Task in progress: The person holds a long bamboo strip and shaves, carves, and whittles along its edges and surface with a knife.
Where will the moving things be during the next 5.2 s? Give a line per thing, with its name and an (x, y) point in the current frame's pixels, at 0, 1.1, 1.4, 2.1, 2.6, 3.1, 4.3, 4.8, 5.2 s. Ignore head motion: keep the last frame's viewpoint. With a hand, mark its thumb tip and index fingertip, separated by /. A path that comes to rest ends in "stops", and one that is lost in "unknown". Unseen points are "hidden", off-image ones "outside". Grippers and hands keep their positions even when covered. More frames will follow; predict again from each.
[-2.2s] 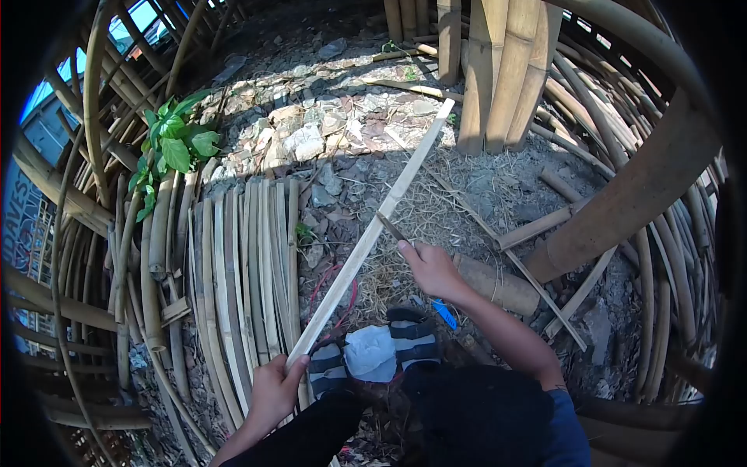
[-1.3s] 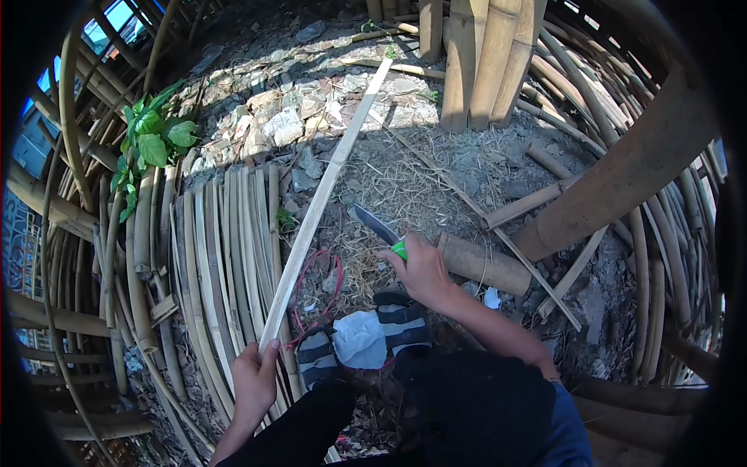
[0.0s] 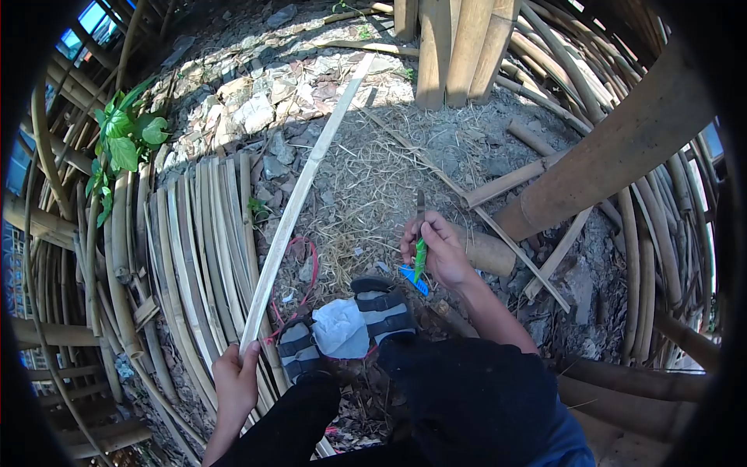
long pale bamboo strip: (298, 198) (297, 215) (298, 216) (299, 218) (297, 217) (298, 217) (301, 213) stops
green-handled knife: (420, 237) (457, 219) (458, 215) (459, 217) (467, 223) (458, 219) (467, 223) (457, 223) (443, 230)
right hand: (423, 222)/(406, 226) (464, 214)/(474, 221) (466, 206)/(475, 211) (463, 202)/(471, 210) (480, 204)/(478, 212) (462, 215)/(471, 216) (480, 202)/(474, 213) (463, 217)/(467, 219) (463, 227)/(464, 236)

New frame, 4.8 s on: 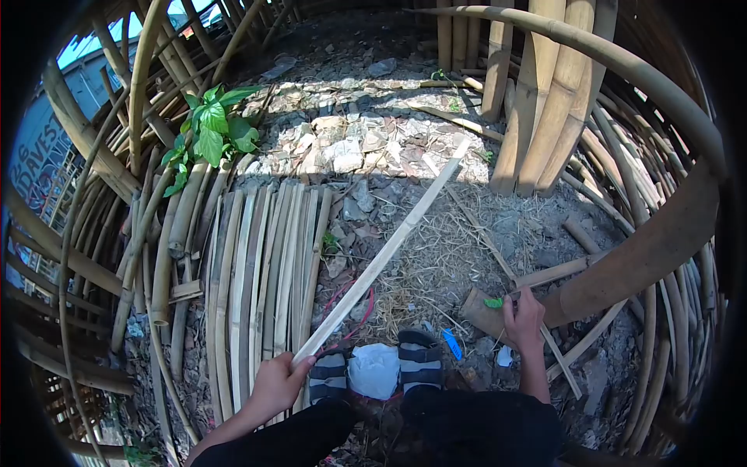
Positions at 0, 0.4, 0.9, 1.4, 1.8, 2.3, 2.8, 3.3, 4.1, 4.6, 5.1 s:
long pale bamboo strip: (383, 257) (385, 258) (387, 254) (385, 253) (389, 257) (373, 229) (365, 294) (341, 245) (363, 247) stops
green-handled knife: (505, 300) (493, 304) (500, 304) (498, 310) (523, 301) (446, 321) (398, 279) (366, 322) (332, 335) (344, 320) (339, 327)
left hand: (312, 359)/(293, 378) (312, 363)/(293, 379) (315, 360)/(296, 377) (312, 361)/(297, 379) (314, 362)/(298, 376) (297, 338)/(298, 354) (285, 332)/(316, 359) (286, 347)/(295, 364) (294, 350)/(300, 368) stops
right hand: (511, 296)/(514, 298) (509, 304)/(508, 312) (508, 296)/(515, 303) (520, 311)/(520, 319) (536, 289)/(523, 281) (441, 311)/(430, 315) (372, 275)/(376, 281) (356, 298)/(355, 315) (326, 342)/(351, 341) (339, 328)/(362, 333) (333, 334)/(358, 336)

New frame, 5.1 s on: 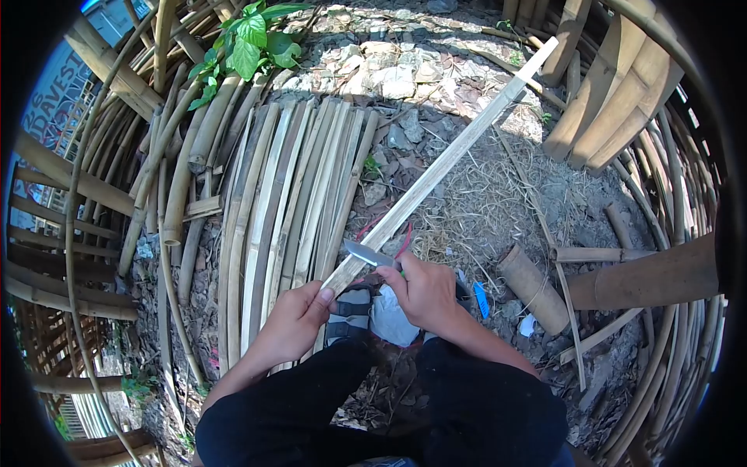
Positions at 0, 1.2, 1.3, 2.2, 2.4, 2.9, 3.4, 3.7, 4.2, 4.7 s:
long pale bamboo strip: (433, 174) (449, 185) (447, 184) (439, 175) (438, 175) (436, 180) (445, 177) (444, 185) (443, 188) (443, 177)
green-handled knife: (388, 263) (378, 282) (377, 278) (374, 276) (386, 260) (457, 194) (438, 210) (464, 185) (519, 148) (488, 166)
left hand: (329, 289)/(329, 311) (341, 294)/(336, 314) (340, 292)/(335, 311) (333, 291)/(327, 309) (333, 291)/(326, 310) (329, 294)/(323, 312) (330, 297)/(324, 316) (329, 300)/(324, 318) (323, 306)/(317, 326) (318, 304)/(316, 323)
right hand: (381, 271)/(406, 276) (371, 291)/(396, 289) (370, 288)/(396, 288) (377, 279)/(393, 283) (380, 269)/(402, 275) (455, 197)/(464, 217) (440, 211)/(456, 226) (467, 189)/(478, 207) (527, 147)/(528, 170) (494, 171)/(496, 198)

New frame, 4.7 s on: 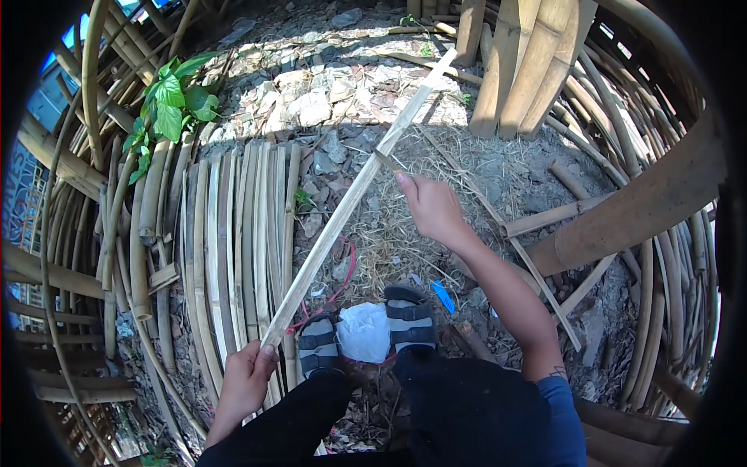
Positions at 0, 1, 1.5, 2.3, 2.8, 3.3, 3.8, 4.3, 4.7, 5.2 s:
long pale bamboo strip: (354, 196) (358, 200) (348, 200) (353, 201) (360, 199) (356, 202) (353, 200) (360, 198) (362, 207) (369, 194)
green-handled knife: (397, 170) (398, 177) (386, 166) (396, 174) (405, 169) (394, 169) (408, 176) (402, 170) (418, 163) (441, 161)
right hand: (402, 174)/(417, 199) (402, 181)/(414, 202) (390, 171)/(407, 194) (401, 178)/(412, 196) (406, 172)/(416, 190) (398, 173)/(409, 192) (409, 183)/(413, 201) (408, 176)/(424, 191) (414, 178)/(429, 190) (446, 171)/(450, 185)

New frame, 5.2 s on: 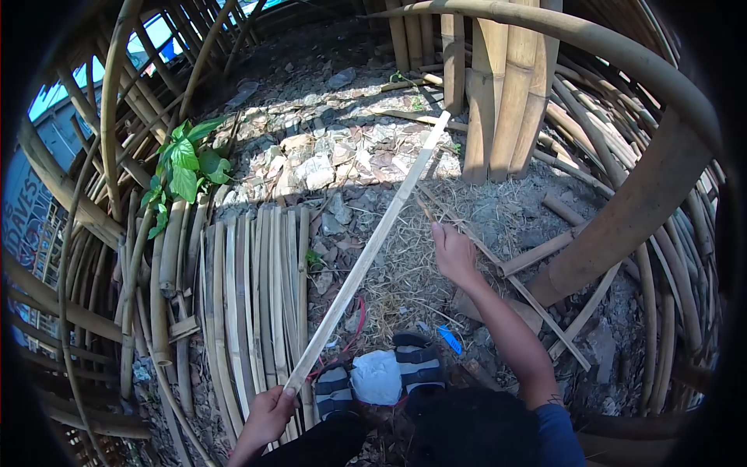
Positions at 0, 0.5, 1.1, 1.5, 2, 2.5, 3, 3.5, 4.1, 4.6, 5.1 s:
long pale bamboo strip: (369, 253) (372, 256) (375, 266) (382, 271) (382, 265) (377, 268) (381, 266) (382, 264) (381, 277) (369, 270) (375, 278)
green-handled knife: (431, 217) (402, 252) (425, 232) (459, 207) (410, 267) (421, 248) (424, 218) (424, 221) (408, 241) (404, 250) (412, 241)
right hand: (435, 226)/(441, 237) (404, 256)/(419, 259) (414, 248)/(428, 249) (451, 218)/(463, 229) (425, 253)/(436, 262) (425, 234)/(425, 259) (411, 224)/(415, 238) (414, 228)/(415, 232) (413, 242)/(420, 239) (403, 252)/(412, 259) (414, 245)/(428, 247)

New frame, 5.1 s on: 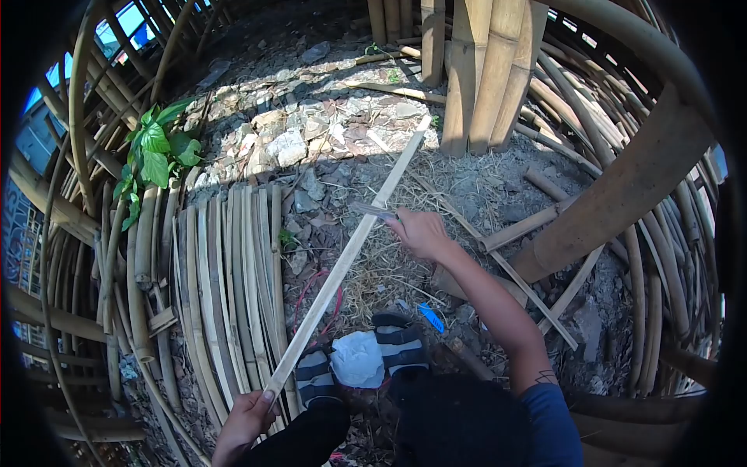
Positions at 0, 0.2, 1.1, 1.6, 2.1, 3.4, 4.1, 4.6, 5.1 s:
long pale bamboo strip: (349, 257) (350, 257) (337, 272) (338, 269) (319, 267) (337, 264) (345, 250) (352, 251) (349, 258)
green-handled knife: (388, 216) (391, 215) (376, 221) (420, 196) (424, 224) (382, 217) (400, 218) (388, 214) (384, 218)
right hand: (389, 220)/(405, 222) (391, 219)/(408, 220) (385, 230)/(401, 235) (416, 204)/(431, 208) (414, 230)/(433, 213) (382, 219)/(388, 234) (408, 221)/(407, 235) (394, 217)/(399, 230) (393, 216)/(399, 229)

